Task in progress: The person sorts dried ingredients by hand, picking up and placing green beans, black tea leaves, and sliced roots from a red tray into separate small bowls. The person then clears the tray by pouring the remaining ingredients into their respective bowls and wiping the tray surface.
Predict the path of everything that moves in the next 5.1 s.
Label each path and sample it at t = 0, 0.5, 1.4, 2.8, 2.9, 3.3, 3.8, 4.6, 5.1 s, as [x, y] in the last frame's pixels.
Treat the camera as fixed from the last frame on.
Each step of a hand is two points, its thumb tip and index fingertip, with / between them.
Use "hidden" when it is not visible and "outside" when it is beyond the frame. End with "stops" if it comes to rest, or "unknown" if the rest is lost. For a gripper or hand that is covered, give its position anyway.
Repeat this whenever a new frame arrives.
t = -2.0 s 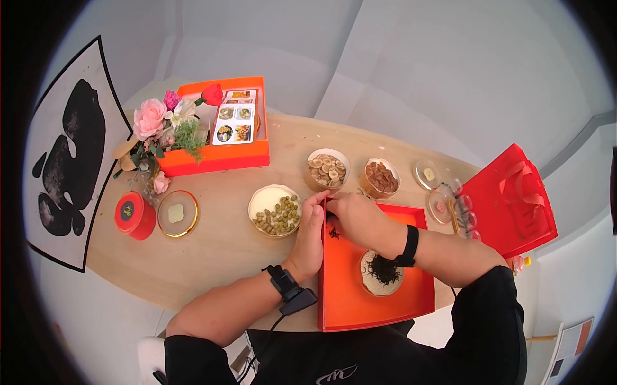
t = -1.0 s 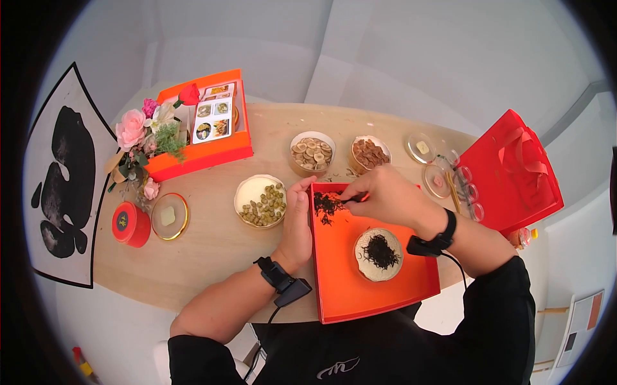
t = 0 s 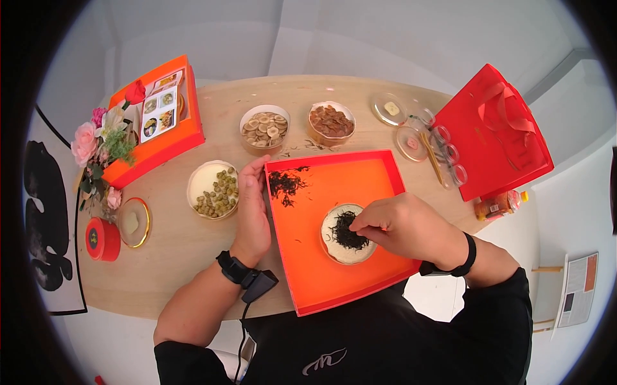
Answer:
pinch of black tea leaves: [284, 184] [284, 184] [284, 184] [281, 189] [281, 193] [281, 188] [282, 185] [355, 218] hidden
right hand: [364, 234]/[357, 227] [342, 232]/[336, 227] [311, 215]/[299, 210] [292, 207]/[281, 179] [287, 208]/[280, 182] [283, 195]/[283, 183] [286, 189]/[288, 186] [363, 221]/[354, 211] [369, 242]/[362, 235]

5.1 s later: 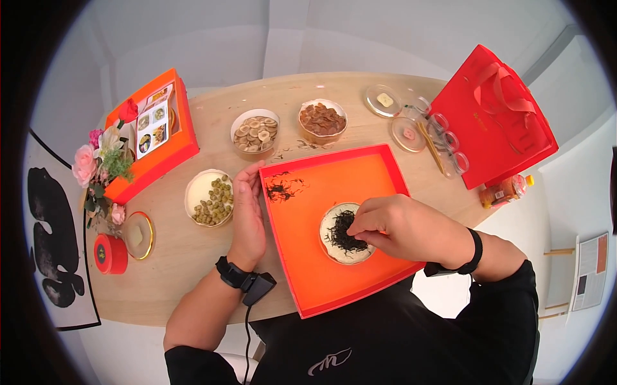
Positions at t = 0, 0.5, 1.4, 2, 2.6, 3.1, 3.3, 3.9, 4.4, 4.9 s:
pinch of black tea leaves: [281, 191] [281, 191] [276, 193] [274, 199] [278, 196] [278, 196] [278, 196] [271, 202] [273, 204] hidden
right hand: [364, 240]/[356, 233] [366, 239]/[355, 232] [293, 213]/[280, 185] [288, 212]/[278, 197] [300, 200]/[281, 187] [307, 200]/[285, 185] [321, 205]/[299, 183] [304, 211]/[275, 194] [301, 206]/[278, 195] [297, 209]/[283, 198]

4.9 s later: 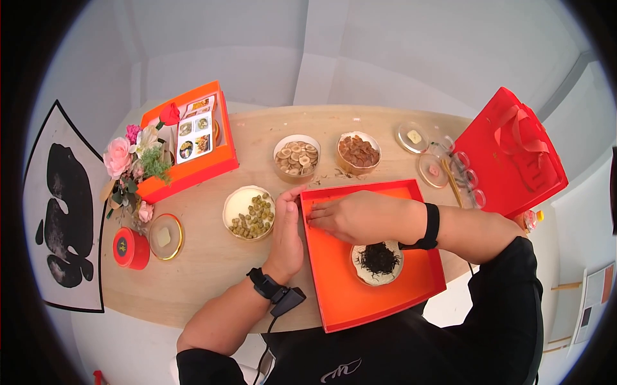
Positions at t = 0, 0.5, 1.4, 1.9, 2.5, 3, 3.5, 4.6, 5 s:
pinch of black tea leaves: hidden hidden [323, 221] [321, 224] [375, 213] [382, 254] hidden hidden hidden
right hand: [332, 232]/[319, 221] [334, 232]/[320, 226] [333, 224]/[321, 214] [333, 224]/[328, 220] [374, 221]/[370, 216] [395, 258]/[390, 253] [392, 251]/[386, 249] [336, 231]/[314, 217] [329, 231]/[317, 225]

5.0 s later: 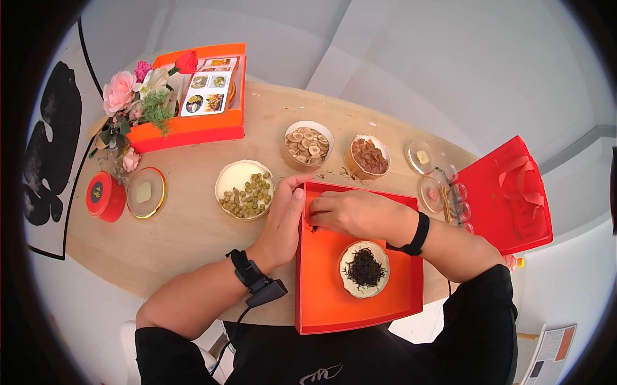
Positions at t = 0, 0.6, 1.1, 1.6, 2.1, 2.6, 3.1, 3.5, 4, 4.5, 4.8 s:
right hand: [326, 230]/[314, 220] [335, 224]/[333, 219] [386, 273]/[383, 266] [386, 273]/[384, 266] [380, 235]/[380, 230] [344, 224]/[343, 218] [338, 229]/[339, 223] [341, 232]/[339, 225] [323, 230]/[318, 215] [313, 231]/[312, 221] [319, 231]/[313, 226]

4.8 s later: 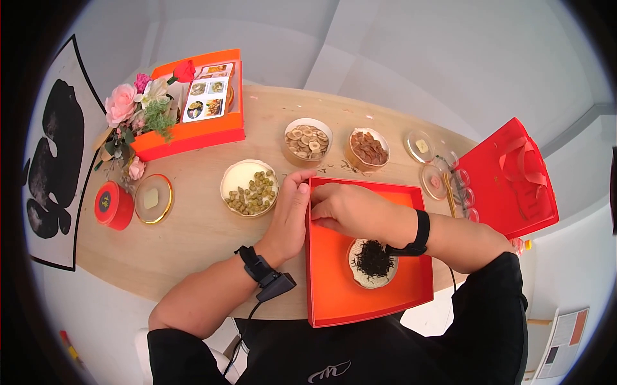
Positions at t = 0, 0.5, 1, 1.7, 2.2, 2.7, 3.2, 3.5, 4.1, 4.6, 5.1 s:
right hand: [324, 224]/[318, 219] [335, 225]/[325, 213] [330, 215]/[327, 211] [382, 242]/[381, 237] [395, 255]/[394, 252] [354, 220]/[349, 212] [332, 216]/[331, 210] [328, 212]/[329, 204] [390, 257]/[394, 250] [392, 250]/[394, 246] [359, 219]/[352, 214]

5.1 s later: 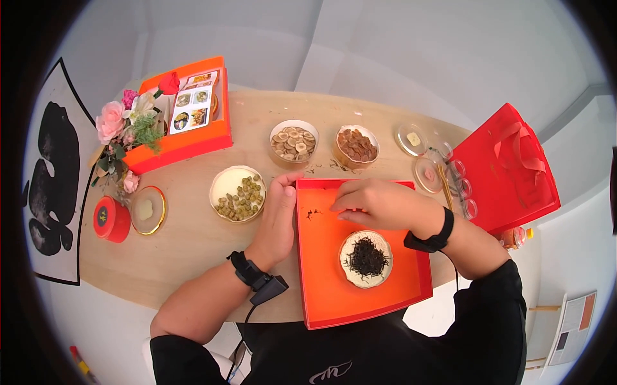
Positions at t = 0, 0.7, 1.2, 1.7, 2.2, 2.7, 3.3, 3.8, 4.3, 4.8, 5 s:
right hand: [347, 218]/[341, 213] [317, 222]/[317, 213] [313, 212]/[317, 211] [356, 226]/[357, 220] [382, 256]/[384, 250] [349, 224]/[349, 219] [313, 216]/[313, 212] [312, 211]/[311, 207] [308, 215]/[312, 211] [337, 208]/[339, 202] [377, 229]/[378, 223]

